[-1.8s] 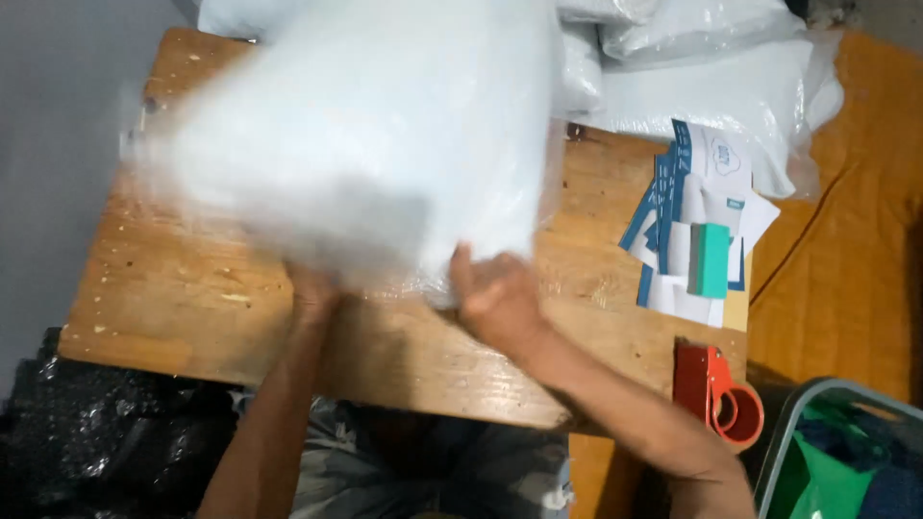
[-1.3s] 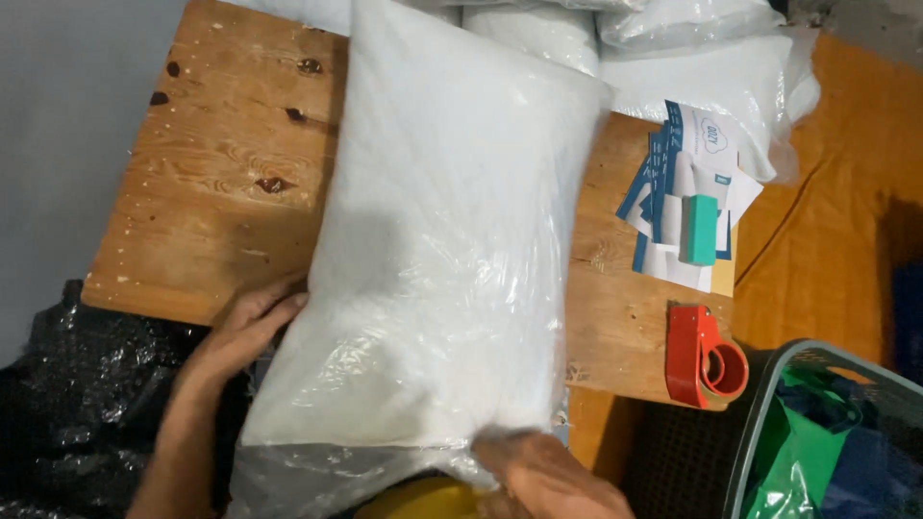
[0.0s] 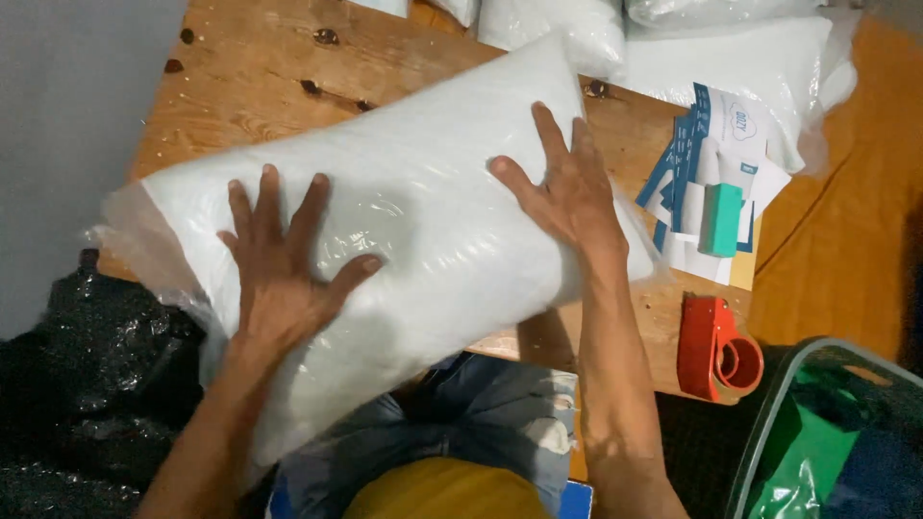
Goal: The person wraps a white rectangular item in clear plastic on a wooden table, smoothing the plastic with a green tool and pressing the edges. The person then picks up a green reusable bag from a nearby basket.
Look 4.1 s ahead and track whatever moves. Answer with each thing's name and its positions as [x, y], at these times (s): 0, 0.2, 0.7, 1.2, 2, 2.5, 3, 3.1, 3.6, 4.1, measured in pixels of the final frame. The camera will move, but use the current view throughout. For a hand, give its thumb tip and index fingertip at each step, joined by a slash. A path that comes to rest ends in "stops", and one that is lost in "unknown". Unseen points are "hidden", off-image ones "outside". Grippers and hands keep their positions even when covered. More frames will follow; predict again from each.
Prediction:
white pillow in clear plastic bag: [397, 252] [410, 237] [414, 233] [411, 215] [426, 221] [408, 224] [406, 236] [412, 238] [422, 235] [421, 233]
green block-shaped smoothing tool: [721, 219] [721, 219] [721, 219] [721, 219] [726, 210] [645, 79] [589, 108] [641, 143] [441, 140] [631, 165]
left hand: [375, 269]/[321, 183] [353, 266]/[339, 157] [461, 253]/[448, 183] [456, 210]/[442, 139] [447, 217]/[387, 103] [464, 252]/[439, 161] [458, 258]/[434, 172] stops
right hand: [496, 159]/[538, 107] [514, 226]/[584, 192] [452, 244]/[491, 173] [459, 185]/[485, 132] [719, 206]/[742, 202] [653, 108]/[663, 80] [608, 117]/[607, 132] [656, 154]/[663, 168] [453, 177]/[452, 143] [642, 181]/[653, 169]

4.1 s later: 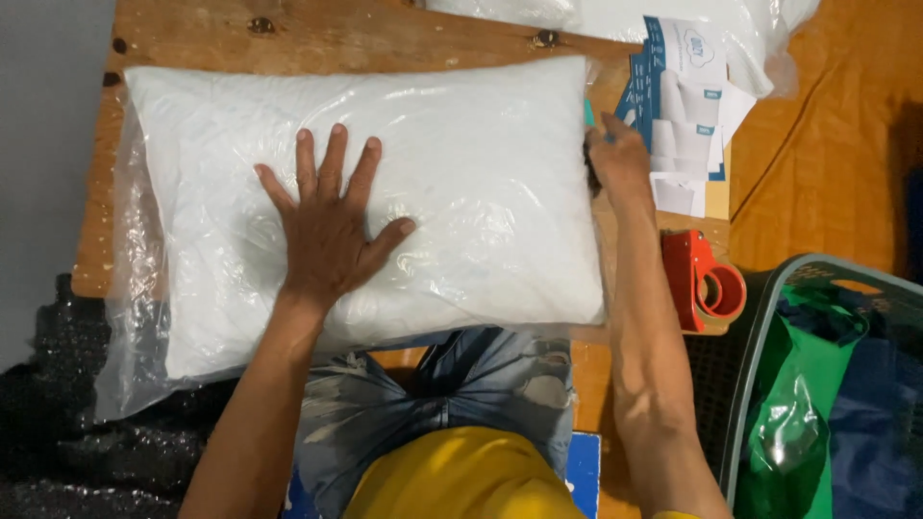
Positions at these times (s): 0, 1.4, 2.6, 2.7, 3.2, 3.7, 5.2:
green block-shaped smoothing tool: [588, 115] [449, 193] [588, 242] [608, 246] [509, 263] [583, 281] [680, 232]
left hand: [412, 225]/[374, 142] [410, 252]/[364, 143] [401, 237]/[362, 140] [398, 233]/[360, 141] [402, 235]/[361, 141] [405, 222]/[360, 137] [408, 234]/[362, 137]
right hand: [593, 127]/[606, 114] [441, 228]/[446, 178] [588, 257]/[604, 223] [606, 259]/[626, 231] [491, 294]/[502, 238] [548, 301]/[603, 254] [652, 248]/[710, 217]

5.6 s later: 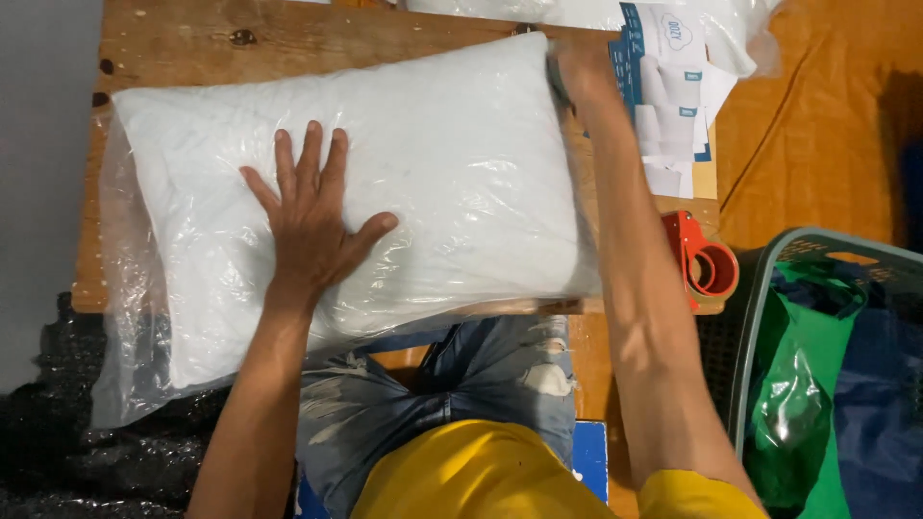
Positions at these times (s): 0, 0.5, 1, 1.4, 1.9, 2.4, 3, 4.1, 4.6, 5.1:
white pillow in clear plastic bag: [358, 199] [353, 209] [354, 208] [358, 211] [352, 223] [352, 223] [386, 204] [367, 214] stops
green block-shaped smoothing tool: [558, 84] [607, 336] [423, 190] [421, 63] [49, 94] [269, 106] [126, 87] [462, 181] [94, 180] [119, 112]
left hand: [395, 222]/[337, 133] [400, 223]/[332, 130] [419, 228]/[412, 175] [406, 74]/[410, 58] [70, 128]/[37, 113] [283, 156]/[264, 89] [142, 99]/[74, 59] [473, 219]/[473, 173] [97, 200]/[62, 176] [109, 133]/[98, 109]
right hand: [570, 44]/[556, 30] [618, 365]/[617, 320] [467, 196]/[459, 126] [462, 166]/[457, 148] [457, 176]/[454, 162] [466, 182]/[455, 167] [557, 197]/[595, 175] [544, 185]/[572, 168] [545, 196]/[566, 170] [542, 200]/[561, 174]

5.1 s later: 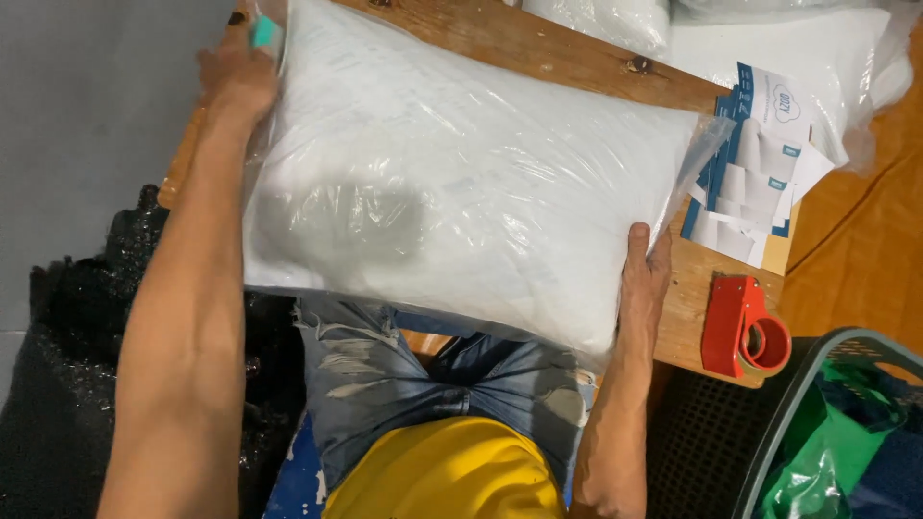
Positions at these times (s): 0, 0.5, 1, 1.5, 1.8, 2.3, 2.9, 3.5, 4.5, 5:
green block-shaped smoothing tool: [264, 33] [513, 175] [245, 109] [298, 159] [212, 165] [394, 221] [333, 268] [224, 207] [204, 206] [292, 24]
left hand: [251, 49]/[245, 25] [518, 213]/[527, 168] [271, 128]/[225, 85] [314, 190]/[280, 148] [221, 174]/[195, 160] [411, 244]/[399, 213] [368, 304]/[313, 282] [234, 224]/[206, 196] [224, 226]/[182, 201] [288, 62]/[285, 11]
right hand: [646, 222]/[657, 205] [634, 213]/[654, 204] [633, 212]/[654, 204] [629, 212]/[650, 205] [631, 213]/[650, 207] [632, 216]/[649, 207] [631, 218]/[646, 210] [625, 225]/[639, 215] [627, 222]/[638, 212] [639, 219]/[645, 209]

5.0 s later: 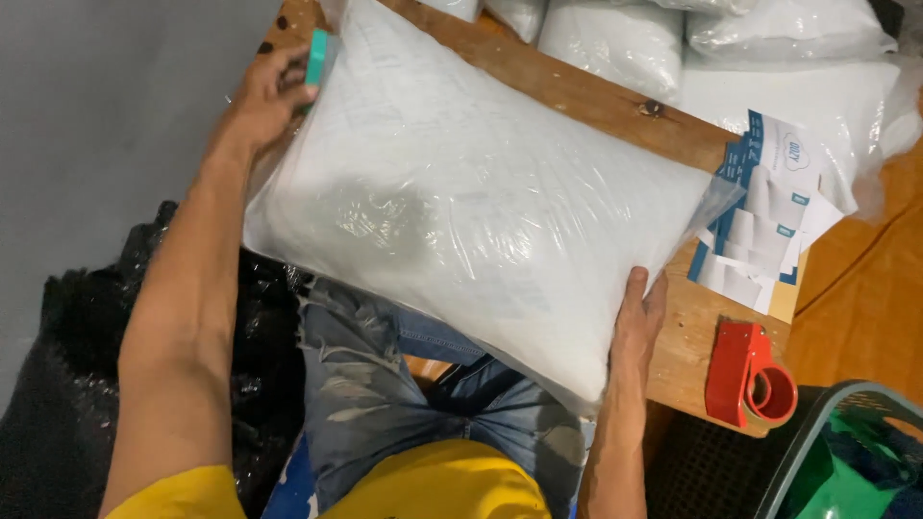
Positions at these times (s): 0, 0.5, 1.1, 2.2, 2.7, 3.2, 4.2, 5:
white pillow in clear plastic bag: [476, 209] [486, 200] [470, 206] [478, 144] [492, 160] [486, 214] [503, 234] [502, 233]
green block-shaped smoothing tool: [317, 59] [436, 114] [601, 190] [640, 255] [521, 175] [750, 337] [730, 309] [710, 218]
left hand: [312, 93]/[312, 47] [426, 21]/outside [465, 115]/[411, 15] [297, 120]/[198, 82] [325, 188]/[311, 183] [298, 241]/[283, 247] [248, 301]/[159, 188] [499, 236]/[486, 174]
right hand: [647, 265]/[653, 253] [644, 261]/[692, 264] [588, 217]/[661, 173] [610, 278]/[736, 285] [466, 203]/[565, 153] [682, 339]/[800, 323] [679, 321]/[761, 294] [702, 229]/[719, 211]

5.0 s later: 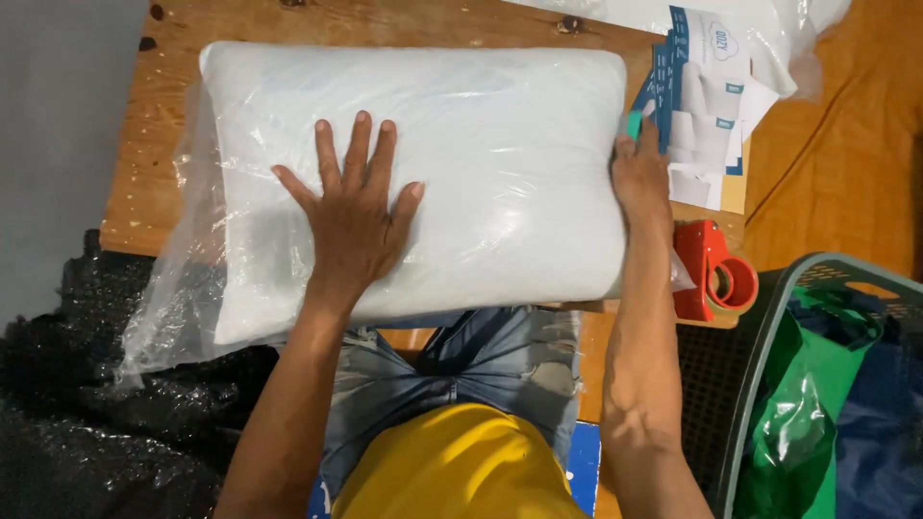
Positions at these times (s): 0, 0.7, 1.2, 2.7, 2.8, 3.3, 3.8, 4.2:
green block-shaped smoothing tool: [635, 125] [514, 171] [672, 177] [672, 237] [615, 251] [645, 276] [611, 287] [600, 229]
right hand: [628, 139]/[643, 118] [499, 206]/[518, 147] [648, 201]/[686, 172] [646, 251]/[690, 227] [580, 274]/[614, 254] [604, 288]/[657, 270] [581, 298]/[626, 282] [578, 251]/[612, 217]

